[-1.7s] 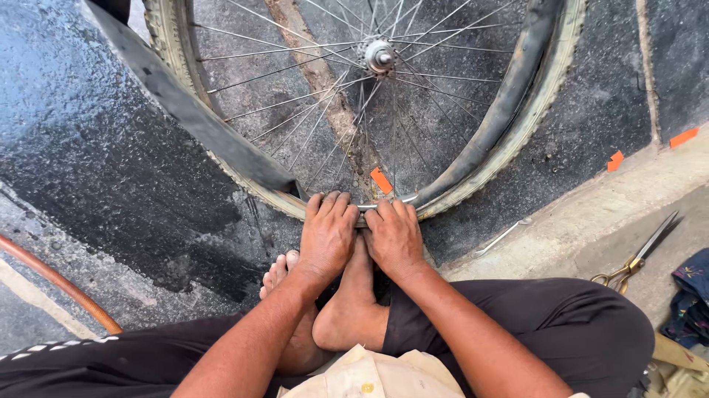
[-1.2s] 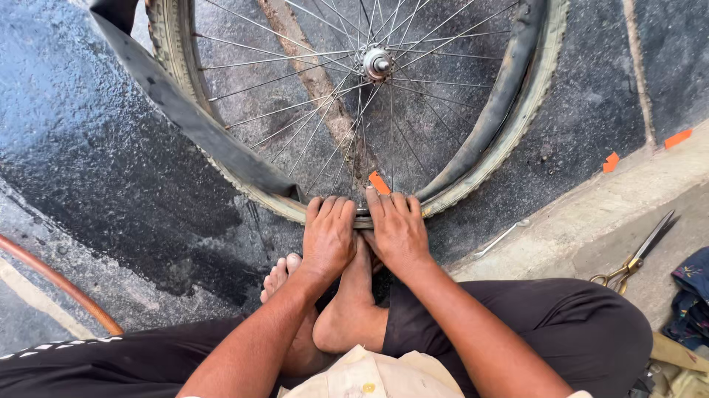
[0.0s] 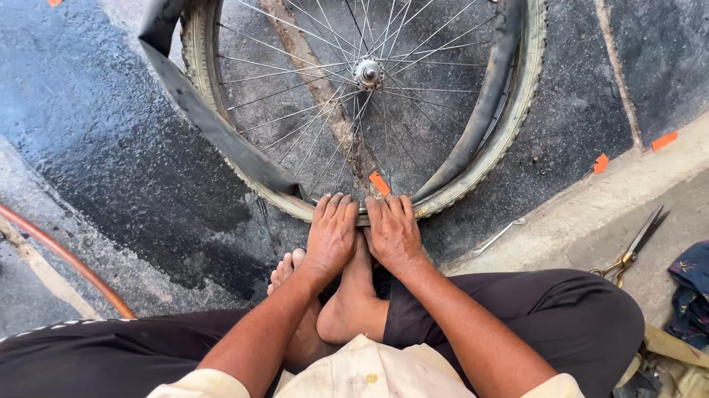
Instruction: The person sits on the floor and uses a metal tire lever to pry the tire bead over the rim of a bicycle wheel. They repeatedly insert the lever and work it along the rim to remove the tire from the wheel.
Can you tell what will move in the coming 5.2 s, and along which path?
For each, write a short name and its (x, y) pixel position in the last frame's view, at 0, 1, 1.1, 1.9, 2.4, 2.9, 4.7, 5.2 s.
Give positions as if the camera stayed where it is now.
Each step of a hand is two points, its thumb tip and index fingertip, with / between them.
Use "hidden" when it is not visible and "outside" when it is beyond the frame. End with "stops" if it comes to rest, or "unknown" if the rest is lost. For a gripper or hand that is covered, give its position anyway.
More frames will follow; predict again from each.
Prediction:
spoked bicycle wheel with tire: (368, 73) (366, 73) (366, 74) (362, 58) (368, 64) (374, 73) hidden hidden
black rubber inner tube: (216, 130) (226, 132) (225, 134) (195, 92) (211, 103) (219, 126) hidden hidden
left hand: (354, 227)/(353, 203) (360, 230)/(357, 207) (361, 233)/(356, 205) (353, 221)/(355, 191) (362, 225)/(366, 192) (361, 229)/(355, 202) unknown
right hand: (368, 224)/(369, 198) (380, 225)/(365, 190) (378, 225)/(365, 194) (497, 140)/(500, 134) (551, 143)/(560, 139) (435, 165)/(429, 163) unknown

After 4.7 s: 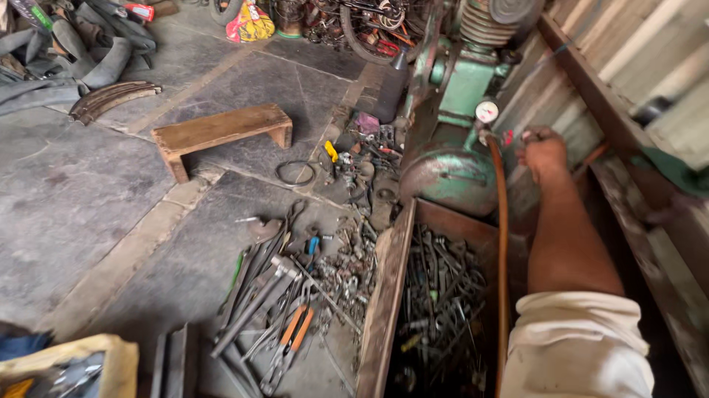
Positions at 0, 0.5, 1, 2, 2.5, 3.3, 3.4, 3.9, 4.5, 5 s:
right hand: (526, 136)/(524, 133) (518, 122)/(515, 121) (364, 140)/(366, 133) outside outside outside outside outside outside outside

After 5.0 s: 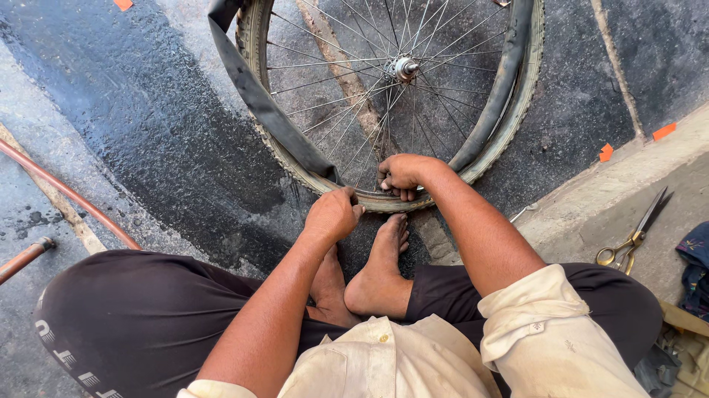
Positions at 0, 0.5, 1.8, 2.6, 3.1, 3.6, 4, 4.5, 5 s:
spoked bicycle wheel with tire: (403, 69) (403, 69) (403, 69) (402, 73) (409, 72) (401, 84) (404, 82) (416, 76) (413, 71)
black rubber inner tube: (260, 105) (262, 107) (263, 108) (264, 107) (273, 108) (275, 121) (289, 133) (291, 116) (281, 100)
left hand: (362, 210)/(352, 200) (362, 210)/(351, 200) (361, 209)/(351, 197) (362, 211)/(351, 200) (368, 209)/(357, 197) (363, 202)/(363, 192) (365, 207)/(363, 203) (375, 207)/(372, 193) (372, 196)/(372, 187)
right hand: (386, 183)/(384, 186) (386, 183)/(381, 184) (386, 184)/(381, 184) (380, 184)/(385, 179) (384, 191)/(388, 183) (381, 192)/(384, 184) (382, 194)/(392, 188) (393, 194)/(399, 176) (407, 188)/(406, 168)

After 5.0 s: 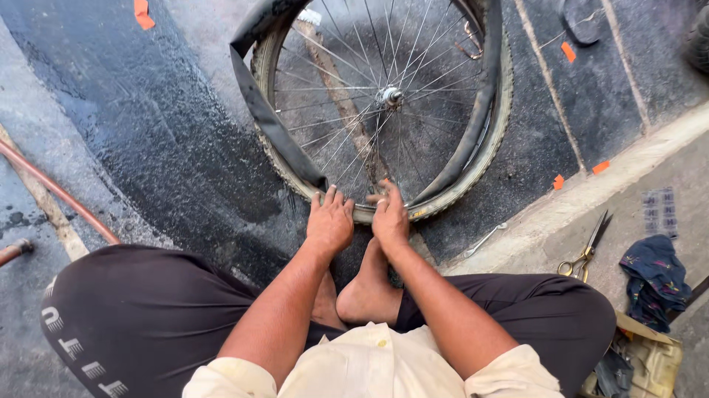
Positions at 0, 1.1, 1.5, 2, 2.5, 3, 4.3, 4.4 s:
black rubber inner tube: (264, 116) (266, 117) (265, 117) (265, 133) (274, 137) (255, 163) (251, 135) (252, 130)
left hand: (348, 210)/(349, 202) (348, 216)/(349, 204) (348, 217)/(351, 202) (349, 209)/(352, 193) (293, 176)/(293, 153) (367, 218)/(373, 192) (356, 225)/(356, 223) (368, 209)/(371, 197)
right hand: (381, 203)/(381, 185) (389, 210)/(387, 190) (384, 213)/(383, 191) (388, 224)/(382, 207) (410, 207)/(408, 192) (404, 206)/(409, 196) (416, 225)/(407, 213) (417, 226)/(407, 215)

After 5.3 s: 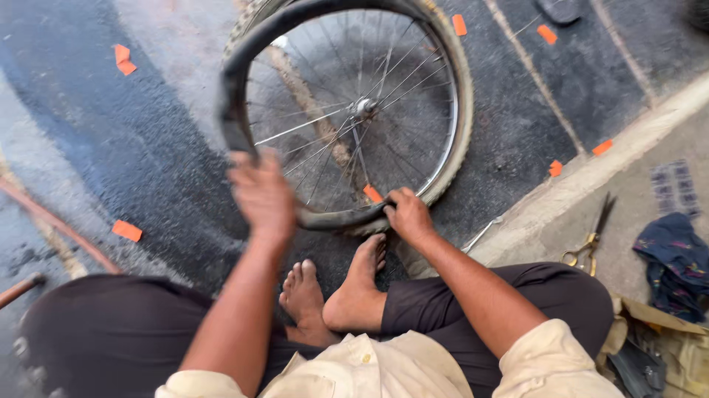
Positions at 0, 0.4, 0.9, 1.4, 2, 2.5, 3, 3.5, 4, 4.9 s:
spoked bicycle wheel with tire: (361, 107) (358, 109) (354, 105) (351, 108) (353, 106) (351, 110) (349, 109) (350, 106) (349, 113) (346, 115)
black rubber inner tube: (236, 127) (224, 148) (222, 142) (222, 144) (244, 134) (228, 146) (232, 165) (237, 150) (245, 150) (255, 173)
left hand: (273, 179)/(264, 151) (335, 219)/(335, 196) (322, 218)/(326, 208) (332, 221)/(328, 223) (249, 163)/(249, 147) (277, 186)/(270, 167) (322, 221)/(326, 206) (327, 225)/(325, 227) (343, 214)/(340, 190) (315, 227)/(318, 213)
right hand: (387, 207)/(391, 197) (379, 218)/(383, 203) (377, 229)/(377, 207) (377, 228)/(375, 215) (397, 203)/(395, 190) (380, 209)/(383, 199) (368, 232)/(374, 210) (377, 227)/(378, 218) (401, 212)/(399, 206) (368, 241)/(373, 212)

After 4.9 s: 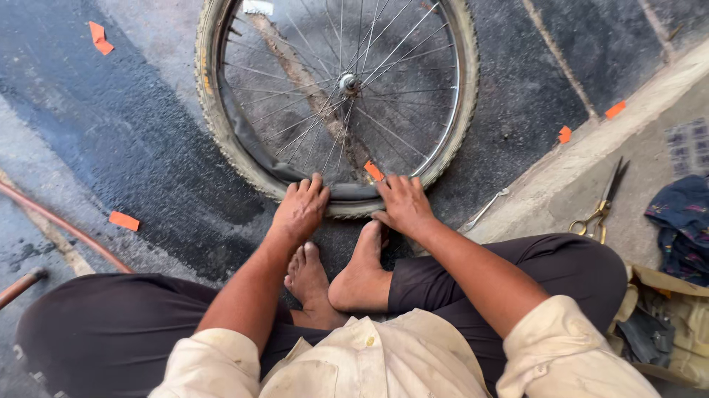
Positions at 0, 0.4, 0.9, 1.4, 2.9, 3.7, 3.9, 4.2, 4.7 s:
black rubber inner tube: (257, 149) (256, 142) (269, 158) (342, 196) hidden hidden hidden hidden hidden
left hand: (321, 203)/(323, 189) (323, 203)/(322, 202) (326, 209)/(327, 164) (309, 199)/(314, 189) (280, 189)/(277, 184) (331, 226)/(324, 203) (321, 191)/(321, 183) (313, 214)/(306, 180) (308, 204)/(311, 191)
right hand: (376, 216)/(381, 185) (381, 214)/(387, 197) (411, 189)/(411, 167) (365, 219)/(368, 195) (336, 221)/(340, 207) (414, 195)/(412, 185) (423, 159)/(427, 149) (342, 190)/(343, 179) (325, 182)/(329, 176)

